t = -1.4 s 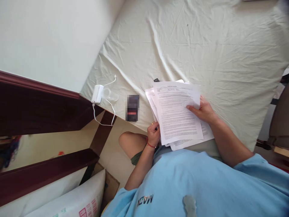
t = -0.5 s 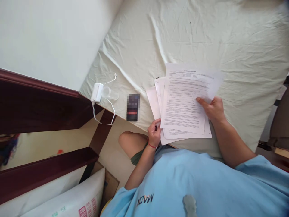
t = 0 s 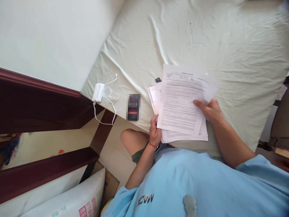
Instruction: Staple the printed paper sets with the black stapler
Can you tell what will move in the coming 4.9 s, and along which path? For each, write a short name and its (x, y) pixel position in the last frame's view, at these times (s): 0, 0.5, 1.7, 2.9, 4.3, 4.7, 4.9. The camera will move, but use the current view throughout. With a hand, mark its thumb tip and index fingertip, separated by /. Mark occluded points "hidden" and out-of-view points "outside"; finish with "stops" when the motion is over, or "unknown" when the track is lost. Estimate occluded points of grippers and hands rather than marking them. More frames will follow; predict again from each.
stack of printed paper sheets: (183, 104) (183, 103) (182, 104) (182, 108) (184, 107) (180, 112) (179, 112)
left hand: (160, 123)/(157, 115) (161, 124)/(158, 114) (165, 126)/(156, 113) (163, 124)/(156, 114) (160, 122)/(154, 111) (159, 121)/(159, 112) (158, 120)/(163, 115)
right hand: (193, 101)/(193, 98) (193, 101)/(191, 95) (193, 101)/(193, 97) (192, 101)/(192, 100) (203, 94)/(201, 94) (192, 99)/(192, 101) (190, 100)/(190, 103)

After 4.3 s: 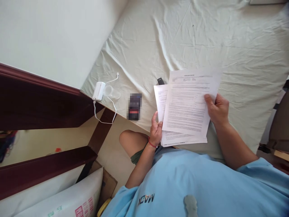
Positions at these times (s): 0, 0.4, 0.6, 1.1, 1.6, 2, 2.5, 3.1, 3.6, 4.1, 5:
stack of printed paper sheets: (186, 107) (181, 112) (180, 113) (180, 112) (180, 114) (179, 115) (180, 121) (177, 120) (178, 120) (181, 125) (177, 122)
left hand: (161, 122)/(155, 111) (161, 121)/(160, 112) (160, 120)/(164, 115) (162, 120)/(165, 120) (162, 120)/(165, 121) (161, 122)/(164, 121) (165, 134)/(166, 127) (165, 137)/(167, 131) (163, 119)/(167, 115) (166, 122)/(170, 117) (159, 119)/(162, 114)
right hand: (205, 95)/(203, 95) (194, 100)/(193, 102) (192, 100)/(191, 103) (193, 101)/(193, 102) (193, 103)/(197, 92) (194, 101)/(199, 91) (191, 116)/(188, 115) (186, 122)/(183, 119) (191, 109)/(193, 99) (162, 99)/(157, 98) (188, 83)/(191, 88)

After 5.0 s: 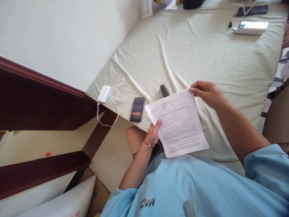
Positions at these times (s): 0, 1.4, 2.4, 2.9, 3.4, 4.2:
stack of printed paper sheets: (178, 123) (179, 125) (180, 123) (182, 124) (187, 119) (187, 120)
left hand: (161, 120)/(164, 117) (164, 119)/(166, 117) (167, 118)/(168, 116) (165, 116)/(164, 118) (169, 113)/(168, 116) (172, 116)/(172, 120)
right hand: (188, 89)/(190, 93) (192, 92)/(195, 94) (189, 106)/(186, 111) (183, 104)/(186, 108) (191, 99)/(193, 105) (174, 102)/(165, 98)

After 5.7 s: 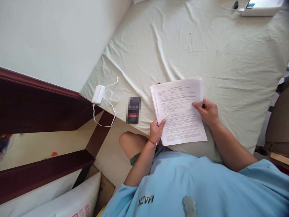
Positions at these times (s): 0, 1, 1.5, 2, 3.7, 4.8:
stack of printed paper sheets: (180, 112) (182, 113) (186, 108) (184, 112) (186, 110) (185, 113)
left hand: (164, 119)/(165, 118) (162, 118)/(162, 117) (158, 118)/(161, 116) (163, 120)/(161, 117) unknown
right hand: (193, 103)/(196, 106) (195, 103)/(197, 96) (206, 96)/(204, 96) (200, 100)/(200, 98) stops

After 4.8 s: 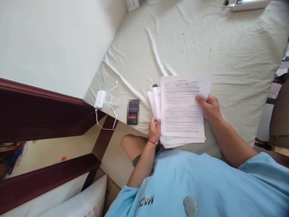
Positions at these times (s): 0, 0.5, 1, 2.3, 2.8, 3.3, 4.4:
left hand: (159, 119)/(158, 122) (156, 119)/(157, 121) (156, 119)/(154, 112) (159, 120)/(160, 114) (157, 119)/(157, 113) stops
right hand: (196, 96)/(194, 96) (197, 96)/(197, 95) (199, 94)/(199, 92) (196, 96)/(194, 96) (198, 94)/(198, 92) (191, 99)/(190, 99) (193, 100)/(193, 92)

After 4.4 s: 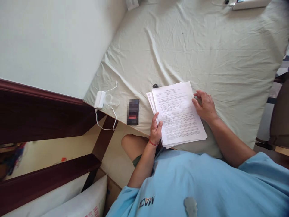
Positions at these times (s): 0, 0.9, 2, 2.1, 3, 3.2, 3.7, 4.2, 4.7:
stack of printed paper sheets: (178, 115) (183, 118) (184, 125) (185, 125) (181, 121) (179, 116) (182, 121) (185, 123) (185, 124)
left hand: (161, 122)/(157, 112) (159, 122)/(148, 110) (168, 117)/(171, 113) (169, 118)/(174, 116) (166, 119)/(166, 110) (166, 115)/(165, 108) (169, 117)/(169, 110) (176, 113)/(174, 110) (178, 115)/(175, 112)
right hand: (193, 100)/(194, 92) (189, 105)/(189, 104) (172, 98)/(174, 99) (170, 101)/(170, 100) (186, 109)/(184, 103) (182, 91)/(181, 74) (163, 99)/(160, 99) (165, 100)/(160, 98) (164, 101)/(162, 103)

